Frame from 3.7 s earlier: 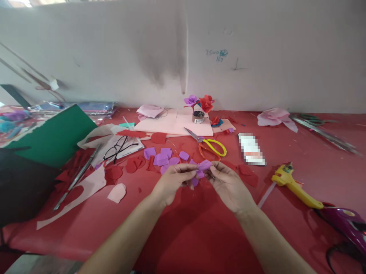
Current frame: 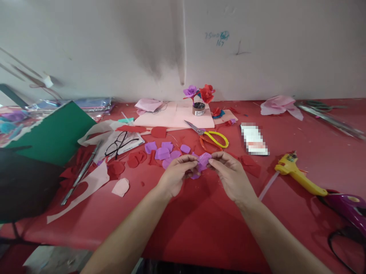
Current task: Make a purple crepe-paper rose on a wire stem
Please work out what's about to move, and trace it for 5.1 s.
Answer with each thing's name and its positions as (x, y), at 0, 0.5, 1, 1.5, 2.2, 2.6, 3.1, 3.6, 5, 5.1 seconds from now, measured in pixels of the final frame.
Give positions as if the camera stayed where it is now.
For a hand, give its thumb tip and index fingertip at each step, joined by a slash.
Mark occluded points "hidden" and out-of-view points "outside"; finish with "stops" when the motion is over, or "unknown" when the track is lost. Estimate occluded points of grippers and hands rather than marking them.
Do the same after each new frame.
left hand: (199, 162)/(198, 162) (201, 160)/(199, 165) (202, 161)/(201, 165) (203, 161)/(203, 164) (202, 163)/(202, 165) (202, 164)/(201, 165) (202, 165)/(201, 165) (204, 166)/(200, 167) stops

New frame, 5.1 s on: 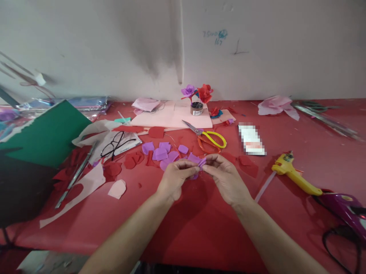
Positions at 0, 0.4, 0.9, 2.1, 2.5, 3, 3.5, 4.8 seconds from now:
purple crepe-paper petal: (202, 162) (203, 163) (203, 161) (207, 157) (209, 160) (197, 170) (193, 171) (167, 143)
left hand: (203, 169)/(199, 168) (204, 169)/(201, 167) (206, 169)/(204, 169) (209, 174)/(215, 175) (203, 174)/(209, 177) (199, 175)/(199, 170) (194, 175)/(192, 170) (169, 142)/(169, 143)
right hand: (204, 165)/(206, 160) (202, 165)/(207, 157) (205, 163)/(205, 155) (206, 161)/(203, 165) (210, 162)/(206, 167) (197, 175)/(200, 179) (192, 177)/(192, 178) (218, 151)/(217, 148)

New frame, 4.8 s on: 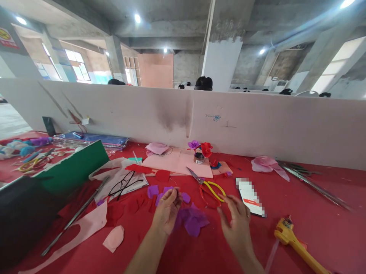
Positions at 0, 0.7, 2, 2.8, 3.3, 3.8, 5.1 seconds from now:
purple crepe-paper petal: (175, 191) (201, 213) (202, 216) (203, 216) (205, 216) (203, 214) (198, 209)
left hand: (177, 191)/(176, 191) (203, 216)/(201, 213) (207, 220)/(203, 218) (204, 217)/(202, 214) (209, 223)/(206, 216) (206, 218)/(202, 214) (204, 217)/(199, 215)
right hand: (219, 206)/(217, 202) (200, 217)/(199, 222) (203, 221)/(202, 228) (203, 222)/(202, 228) (204, 222)/(202, 227) (205, 220)/(202, 228) (201, 224)/(199, 223)

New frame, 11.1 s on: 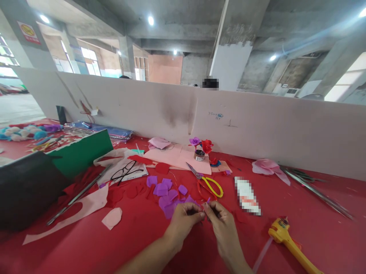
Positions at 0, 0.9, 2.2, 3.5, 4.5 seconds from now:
purple crepe-paper petal: (207, 202) (204, 201) (206, 201) (179, 182) (178, 183)
thin stem stick: hidden (201, 207) (203, 207) (178, 187) (178, 188)
left hand: (208, 214)/(205, 217) (205, 211)/(202, 213) (205, 214)/(203, 215) (183, 189)/(179, 192) (188, 194)/(185, 193)
right hand: (203, 203)/(203, 209) (204, 203)/(202, 203) (210, 201)/(205, 200) unknown

